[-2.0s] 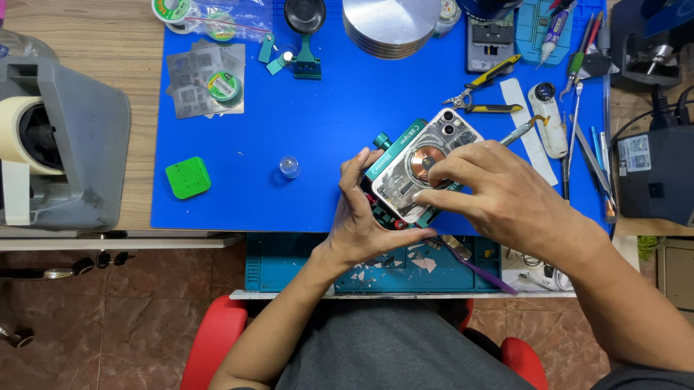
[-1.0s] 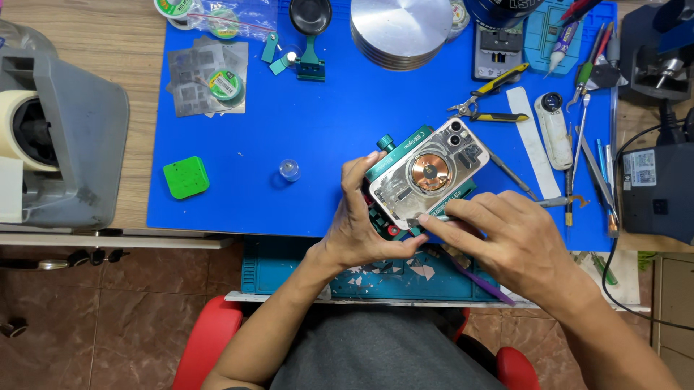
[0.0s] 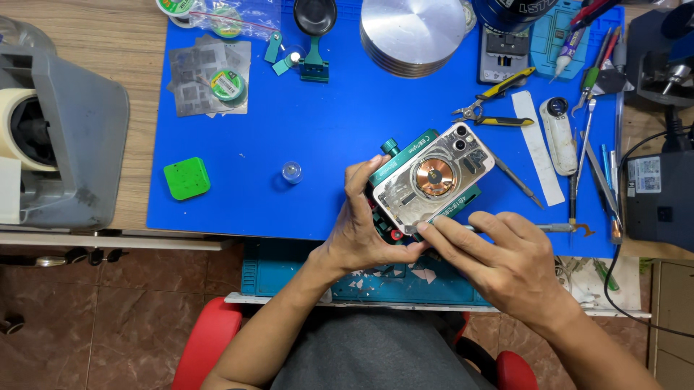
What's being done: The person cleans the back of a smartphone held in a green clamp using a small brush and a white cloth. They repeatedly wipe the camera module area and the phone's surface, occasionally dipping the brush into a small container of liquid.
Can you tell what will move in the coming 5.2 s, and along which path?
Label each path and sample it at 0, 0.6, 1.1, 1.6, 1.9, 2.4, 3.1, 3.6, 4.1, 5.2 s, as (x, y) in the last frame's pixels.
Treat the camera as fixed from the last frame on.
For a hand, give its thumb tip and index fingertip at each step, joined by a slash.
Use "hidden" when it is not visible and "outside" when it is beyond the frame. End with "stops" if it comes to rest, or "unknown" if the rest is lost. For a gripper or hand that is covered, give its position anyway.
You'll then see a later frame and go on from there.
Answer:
slim metal scraper tool: (503, 227) (503, 232) (505, 243) (503, 254) (502, 256) (501, 255) (505, 259) (506, 259) (504, 262) (561, 249)
left hand: (422, 238)/(378, 162) (429, 243)/(378, 164) (423, 241)/(376, 162) (422, 239)/(376, 163) (420, 238)/(375, 162) (421, 238)/(374, 161) (420, 239)/(373, 161) (420, 238)/(374, 161) (420, 240)/(373, 161) (365, 259)/(344, 249)
right hand: (451, 239)/(426, 223) (450, 241)/(431, 225) (459, 244)/(427, 227) (452, 247)/(427, 229) (452, 247)/(425, 228) (452, 245)/(425, 228) (451, 247)/(427, 229) (449, 252)/(428, 231) (449, 251)/(428, 230) (562, 254)/(571, 245)

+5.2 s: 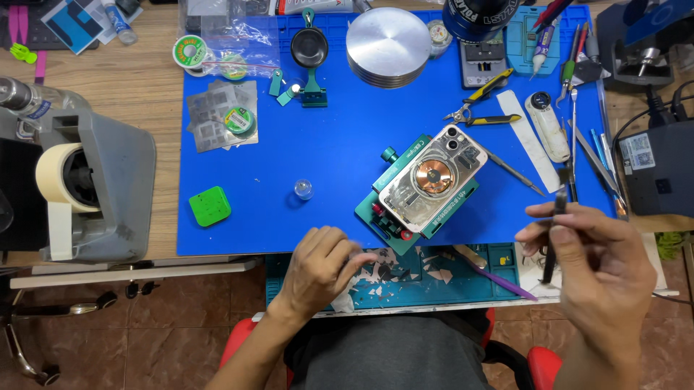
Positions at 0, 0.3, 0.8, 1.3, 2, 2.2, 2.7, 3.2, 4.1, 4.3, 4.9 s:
smartphone in green clamp: (429, 181) (429, 181) (431, 180) (445, 202) (434, 210) stops
slim metal scraper tool: (556, 224) (596, 214) (528, 157) (567, 241) (612, 195) (597, 147) (489, 186) (485, 185) (486, 176) (482, 174) (481, 170)
left hand: (378, 259)/(357, 252) (372, 248)/(353, 257) (451, 235)/(361, 176) (426, 260)/(377, 141) (401, 252)/(386, 144) (400, 253)/(380, 154) (398, 253)/(381, 161) (398, 253)/(380, 159) (397, 253)/(390, 168) stops
right hand: (558, 230)/(564, 219) (546, 213)/(556, 175) (511, 125)/(483, 114) (555, 212)/(544, 187) (606, 235)/(662, 154) (589, 173)/(612, 160) (454, 194)/(418, 180) (443, 196)/(414, 177) (459, 178)/(411, 174) (451, 179)/(409, 175) (456, 175)/(407, 173)

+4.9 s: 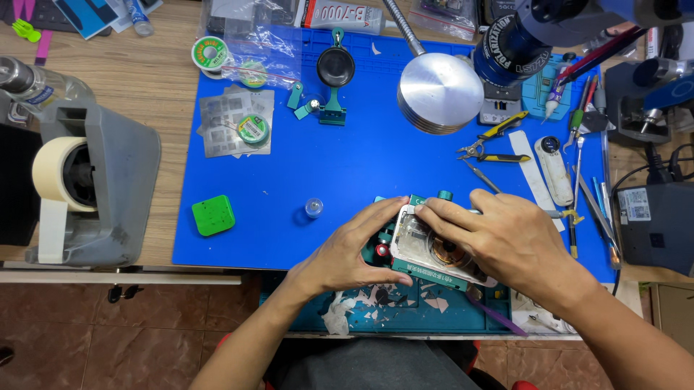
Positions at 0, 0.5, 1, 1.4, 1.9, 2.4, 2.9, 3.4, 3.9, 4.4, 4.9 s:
smartphone in green clamp: (442, 246) (443, 246) (440, 245) (439, 244) (442, 247) (446, 246) (445, 245) (446, 246) (446, 247) (447, 249) (417, 249)
slim metal scraper tool: (497, 212) (500, 217) (489, 245) (488, 247) (498, 220) (494, 188) (484, 176) (480, 170) (503, 185) (492, 215) (475, 268)
left hand: (406, 286)/(407, 200) (407, 286)/(408, 201) (407, 287)/(407, 200) (406, 286)/(406, 200) (407, 286)/(408, 200) (407, 285)/(408, 199) (405, 286)/(406, 199) (406, 285)/(408, 198) (412, 285)/(387, 202) (407, 276)/(390, 230) (380, 220)/(381, 199)
right hand: (470, 214)/(423, 207) (468, 219)/(428, 207) (451, 240)/(422, 214) (450, 236)/(424, 212) (451, 220)/(427, 208) (453, 202)/(425, 203) (450, 196)/(420, 200) (439, 195)/(417, 199) (473, 197)/(451, 170) (484, 193)/(462, 193) (481, 243)/(462, 224)

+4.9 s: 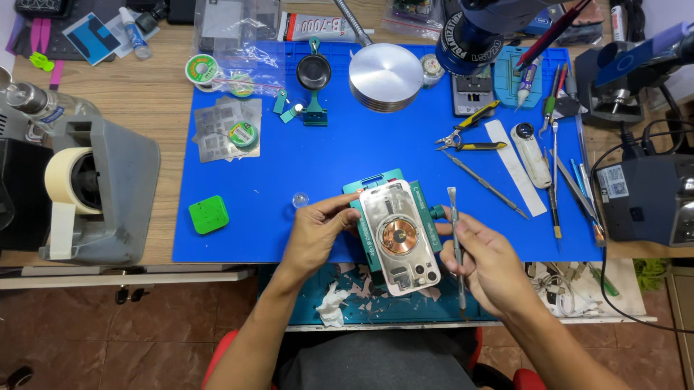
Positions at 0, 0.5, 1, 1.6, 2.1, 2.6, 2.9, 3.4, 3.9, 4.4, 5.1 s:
slim metal scraper tool: (458, 251) (462, 244) (466, 229) (484, 183) (482, 176) (484, 175) (481, 173) (477, 173) (476, 183) (476, 185) (469, 187)
left hand: (360, 208)/(361, 190) (348, 196)/(361, 180) (353, 173)/(389, 178) stops
right hand: (461, 226)/(444, 211) (448, 219)/(427, 195) (437, 220)/(408, 189) (452, 190)/(421, 185) (452, 185)/(421, 185) (458, 179)/(415, 181) (456, 179)/(412, 180) (450, 179)/(409, 181) (456, 187)/(405, 184) (453, 189)/(408, 184) (440, 191)/(400, 187)

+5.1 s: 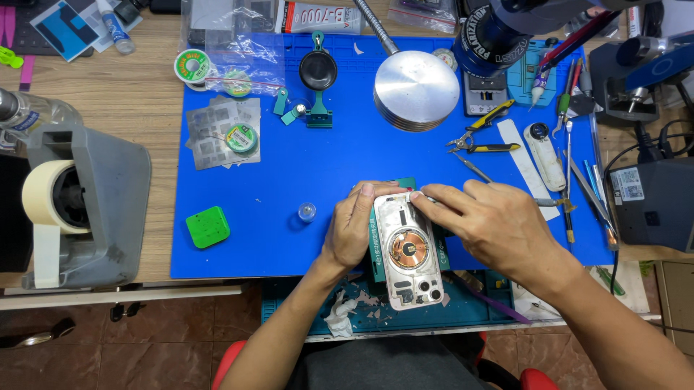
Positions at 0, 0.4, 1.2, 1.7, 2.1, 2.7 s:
slim metal scraper tool: (491, 199) (492, 196) (480, 194) (471, 194) (468, 192) (463, 189)
right hand: (459, 202)/(417, 199) (464, 199)/(415, 195) (455, 194)/(410, 196) (439, 198)/(400, 197) (429, 198)/(397, 199) (423, 200)/(392, 200)

